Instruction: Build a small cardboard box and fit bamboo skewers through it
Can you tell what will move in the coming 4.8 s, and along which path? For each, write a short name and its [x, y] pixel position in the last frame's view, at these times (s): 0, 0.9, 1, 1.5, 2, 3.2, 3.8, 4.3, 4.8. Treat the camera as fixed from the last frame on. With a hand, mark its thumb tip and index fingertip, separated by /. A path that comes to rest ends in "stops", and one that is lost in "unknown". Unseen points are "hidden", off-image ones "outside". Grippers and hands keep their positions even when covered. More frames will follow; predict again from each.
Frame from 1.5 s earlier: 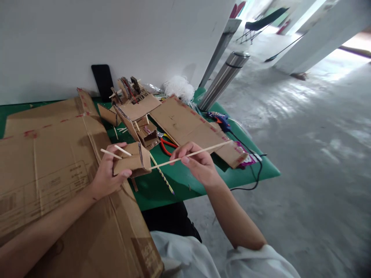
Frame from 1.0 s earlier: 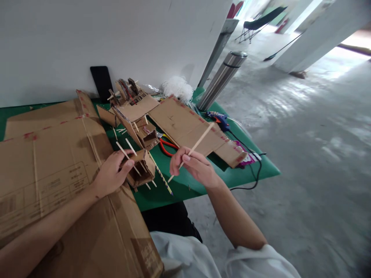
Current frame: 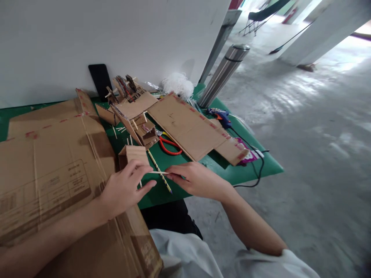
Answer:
small cardboard box with skewers through it: [134, 158] [134, 158] [134, 158] [128, 151] [117, 138] [121, 140] stops
long bamboo skewer: [162, 173] [163, 178] [160, 176] [150, 165] [138, 155] [143, 162] stops
yellow patterned pencil: [160, 171] [160, 171] [160, 171] [159, 169] [181, 179] [179, 152] stops
tall cardboard tower model: [134, 112] [134, 112] [134, 112] [133, 109] [128, 98] stops
left hand: [154, 181]/[150, 171] [155, 186]/[153, 183] [156, 183]/[153, 176] [144, 172]/[144, 173] [133, 159]/[132, 161] [137, 165]/[138, 166] stops
right hand: [168, 177]/[166, 180] [175, 178]/[172, 183] [174, 176]/[170, 181] [160, 185]/[170, 183] [194, 193]/[197, 194] [143, 152]/[156, 163] stops

